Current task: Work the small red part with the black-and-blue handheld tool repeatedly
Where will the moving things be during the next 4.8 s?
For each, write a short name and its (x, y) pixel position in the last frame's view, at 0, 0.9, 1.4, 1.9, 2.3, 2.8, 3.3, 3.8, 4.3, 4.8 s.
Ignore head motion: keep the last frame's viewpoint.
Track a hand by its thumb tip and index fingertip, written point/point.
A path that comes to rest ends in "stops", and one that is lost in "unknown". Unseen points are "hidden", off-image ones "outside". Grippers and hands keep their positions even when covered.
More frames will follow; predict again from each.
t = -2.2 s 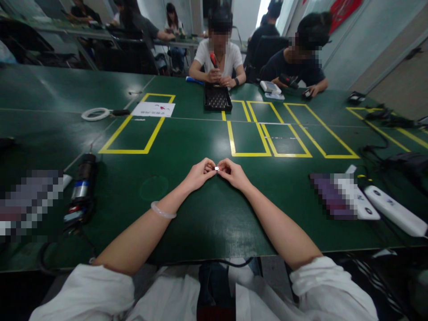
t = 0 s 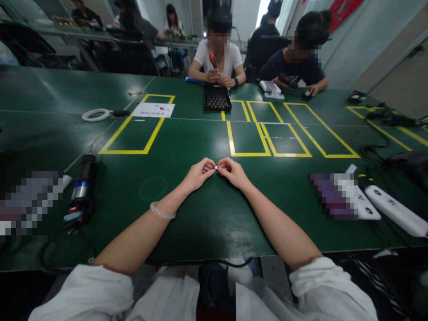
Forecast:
black-and-blue electric screwdriver: (82, 188) (82, 188) (82, 188) (82, 188) (82, 188) (82, 188) (82, 188) (114, 179) (136, 173) (212, 153)
left hand: (216, 171)/(215, 168) (216, 169)/(216, 168) (216, 170)/(215, 167) (217, 169)/(216, 168) (215, 172)/(217, 167) (209, 174)/(214, 169) (127, 198)/(124, 179) unknown

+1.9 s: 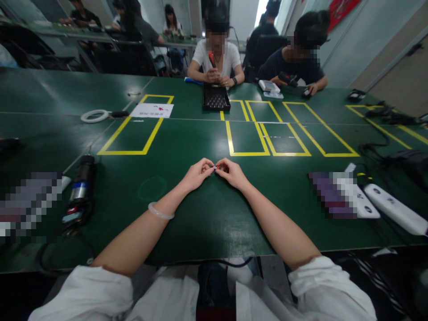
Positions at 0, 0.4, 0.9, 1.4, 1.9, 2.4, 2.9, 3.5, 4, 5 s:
black-and-blue electric screwdriver: (80, 190) (80, 190) (80, 190) (80, 190) (111, 180) (135, 172) (208, 154) (210, 154) (212, 153) (207, 152)
left hand: (215, 169)/(214, 168) (213, 172)/(215, 167) (207, 174)/(212, 169) (125, 198)/(122, 180) unknown
right hand: (216, 171)/(217, 168) (217, 171)/(217, 168) (217, 171)/(217, 168) (217, 172)/(217, 169) (216, 172)/(216, 169) (216, 172)/(216, 169) (220, 169)/(220, 165) (220, 166)/(218, 166) (221, 168)/(218, 167) (224, 167)/(220, 167)

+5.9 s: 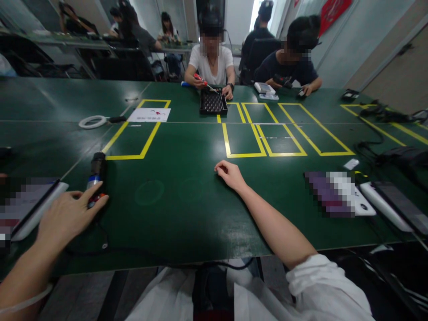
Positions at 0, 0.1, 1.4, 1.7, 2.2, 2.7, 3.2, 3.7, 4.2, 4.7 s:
black-and-blue electric screwdriver: (106, 180) (87, 185) (79, 188) stops
small red part: (111, 195) (92, 201) (133, 174) (196, 163) (208, 169) stops
right hand: (219, 169)/(216, 171) (219, 169)/(215, 171) (216, 170)/(213, 172) (215, 171)/(212, 166) (210, 173)/(209, 169) (211, 173)/(211, 168) (211, 173)/(210, 169) (211, 169)/(212, 169) (212, 169)/(213, 168) (211, 173)/(212, 167)

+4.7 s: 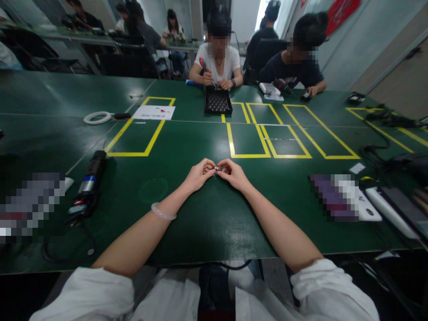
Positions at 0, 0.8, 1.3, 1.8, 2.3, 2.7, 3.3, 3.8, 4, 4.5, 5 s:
black-and-blue electric screwdriver: (88, 184) (88, 184) (88, 184) (88, 184) (95, 183) (158, 171) (213, 156) (212, 156) (212, 156) (213, 155) (207, 155)
small red part: (216, 168) (219, 166) (218, 166) (217, 168) (218, 168) (218, 169) (220, 170) (217, 168) (217, 168) (216, 169) (206, 169)
left hand: (217, 171)/(215, 168) (215, 171)/(217, 166) (171, 188)/(171, 173) (91, 210)/(91, 184) (106, 207)/(106, 188) (164, 198)/(163, 177) (216, 182)/(218, 163) (218, 181)/(217, 162) (221, 178)/(216, 160) (221, 169)/(216, 157) (211, 170)/(208, 157)
right hand: (217, 173)/(218, 167) (220, 169)/(221, 166) (220, 170)/(221, 166) (219, 171)/(220, 168) (219, 171)/(220, 168) (219, 171)/(220, 169) (221, 172)/(221, 168) (222, 170)/(218, 168) (225, 170)/(220, 166) stops

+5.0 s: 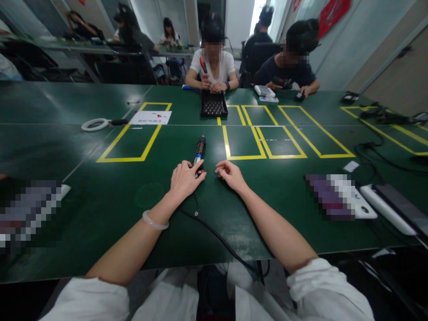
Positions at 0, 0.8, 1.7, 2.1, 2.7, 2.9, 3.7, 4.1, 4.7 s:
black-and-blue electric screwdriver: (199, 158) (93, 187) (87, 189) stops
small red part: (200, 172) (102, 201) (95, 194) (201, 169) (213, 170) stops
left hand: (204, 173)/(201, 160) (106, 201)/(100, 189) (105, 197)/(99, 197) (200, 170)/(203, 166) (211, 171)/(212, 166) (213, 175)/(210, 171) stops

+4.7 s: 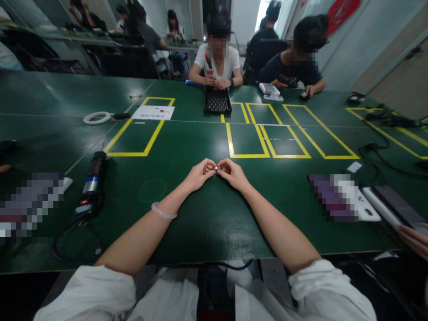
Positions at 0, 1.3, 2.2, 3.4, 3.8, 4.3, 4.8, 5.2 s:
black-and-blue electric screwdriver: (92, 184) (92, 184) (90, 185) (197, 158) (208, 155) (208, 154) (211, 154) (212, 154)
left hand: (217, 172)/(216, 168) (215, 171)/(216, 168) (100, 213)/(98, 187) (204, 184)/(204, 164) (213, 180)/(214, 162) (218, 175)/(215, 162) (219, 169)/(215, 159) (219, 169)/(215, 158)

